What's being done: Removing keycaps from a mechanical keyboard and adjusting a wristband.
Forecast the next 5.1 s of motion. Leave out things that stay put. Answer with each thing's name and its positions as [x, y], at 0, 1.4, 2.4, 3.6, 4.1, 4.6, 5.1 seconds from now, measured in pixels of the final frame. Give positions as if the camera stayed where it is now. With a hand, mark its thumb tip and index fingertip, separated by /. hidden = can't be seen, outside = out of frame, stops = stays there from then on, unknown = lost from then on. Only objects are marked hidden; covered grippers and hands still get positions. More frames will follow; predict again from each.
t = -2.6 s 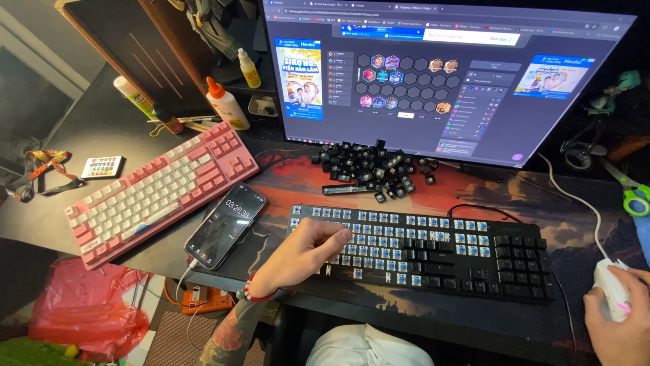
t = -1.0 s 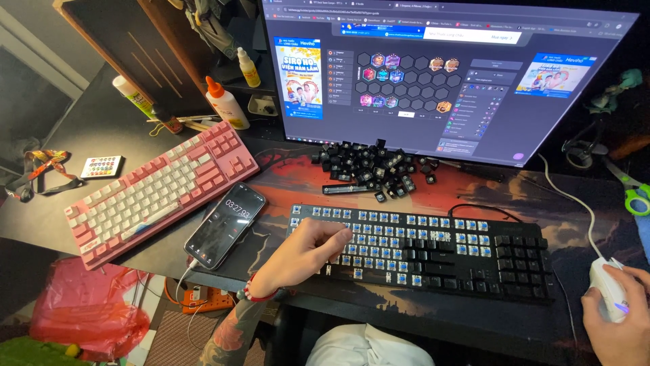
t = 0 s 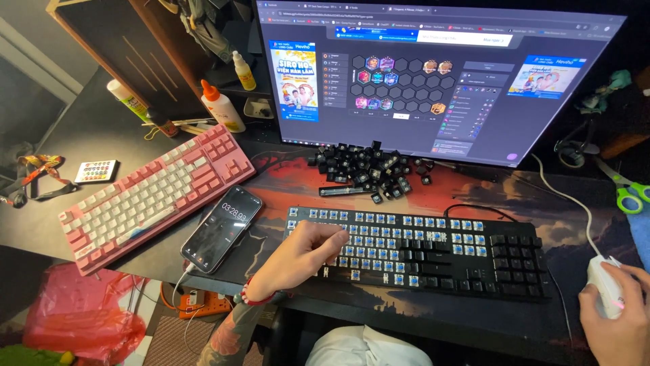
white wired computer mouse: [607, 286] [607, 285] [601, 301] stops
left hand: [348, 232]/[325, 261] [346, 231]/[323, 260] [343, 262]/[329, 294] [275, 223]/[287, 261] [305, 210]/[300, 243] [306, 207]/[302, 238] [304, 208]/[298, 237]
right hand: [597, 287]/[606, 266] [596, 285]/[605, 264] [345, 330]/[349, 279] [338, 313]/[338, 317] [318, 283]/[321, 279] [306, 274]/[309, 274] [307, 286]/[301, 276]

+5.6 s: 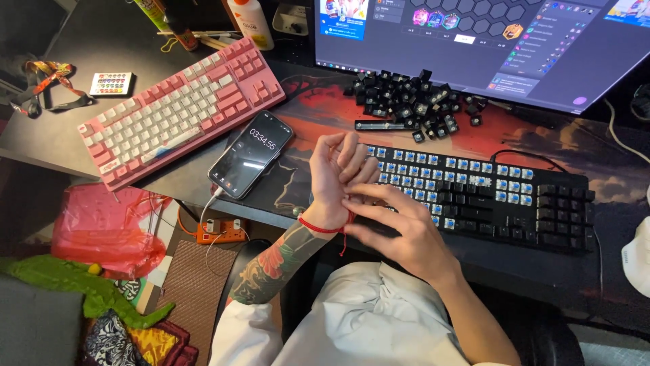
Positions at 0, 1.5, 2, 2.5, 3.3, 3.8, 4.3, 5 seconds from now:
left hand: [347, 134]/[338, 165] [324, 127]/[325, 163] [328, 126]/[329, 163] [339, 125]/[337, 161] [336, 125]/[335, 160] [339, 125]/[339, 160] [344, 123]/[343, 160] [352, 124]/[348, 158]
right hand: [346, 225]/[343, 205] [356, 219]/[351, 220] [359, 224]/[359, 223] [359, 224]/[364, 218] [360, 222]/[366, 218] [356, 244]/[367, 239] [362, 226]/[378, 230] [368, 214]/[381, 219]

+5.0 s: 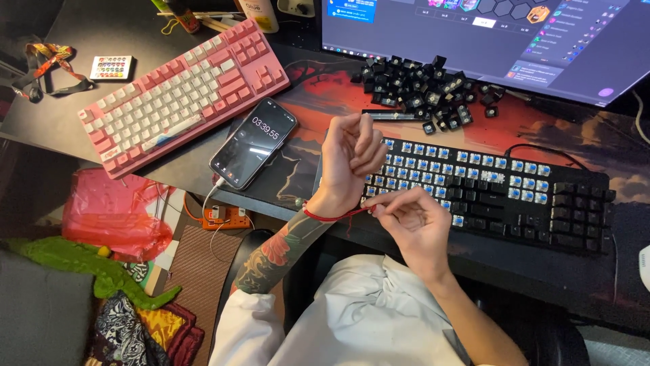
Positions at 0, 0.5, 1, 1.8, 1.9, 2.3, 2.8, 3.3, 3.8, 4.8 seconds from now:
left hand: [358, 114]/[352, 151] [358, 115]/[353, 151] [358, 116]/[354, 153] [357, 111]/[352, 145] [360, 110]/[354, 145] [370, 103]/[363, 139] [388, 97]/[380, 138] [447, 126]/[431, 170] [445, 111]/[431, 145] [334, 66]/[377, 137]
right hand: [371, 210]/[385, 215] [369, 210]/[367, 204] [367, 208]/[365, 200] [368, 220]/[369, 217] [365, 222]/[367, 214] [358, 226]/[357, 217] [376, 213]/[376, 209] [401, 193]/[400, 191] [412, 187]/[407, 184] [401, 199]/[404, 198]

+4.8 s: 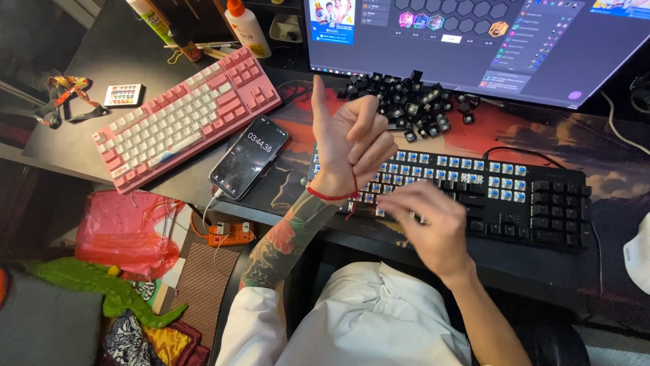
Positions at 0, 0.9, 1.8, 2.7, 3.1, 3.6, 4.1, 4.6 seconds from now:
left hand: [309, 82]/[350, 141] [355, 96]/[365, 156] [401, 117]/[393, 155] [410, 119]/[398, 157] [413, 120]/[401, 157] [412, 122]/[399, 157] [412, 122]/[402, 157] [403, 119]/[405, 147]
right hand: [380, 199]/[381, 197] [399, 223]/[396, 224] [387, 190]/[385, 187] [394, 198]/[391, 192] [396, 194]/[395, 194] [390, 200]/[386, 199] [396, 204]/[386, 202] [395, 202]/[389, 195]

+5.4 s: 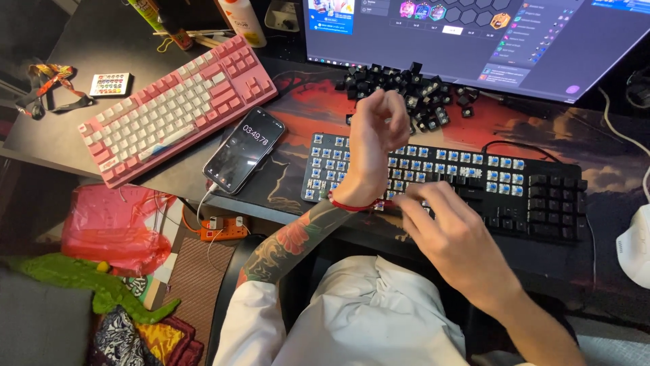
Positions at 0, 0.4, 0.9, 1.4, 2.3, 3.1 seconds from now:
left hand: [382, 92]/[390, 131] [448, 124]/[442, 181] [454, 186]/[422, 221] [493, 231]/[447, 216] [480, 237]/[442, 205] [353, 73]/[397, 128]
right hand: [405, 210]/[401, 202] [403, 212]/[396, 209] [402, 212]/[400, 213] [401, 212]/[399, 218] [404, 198]/[415, 217] [382, 214]/[375, 206]

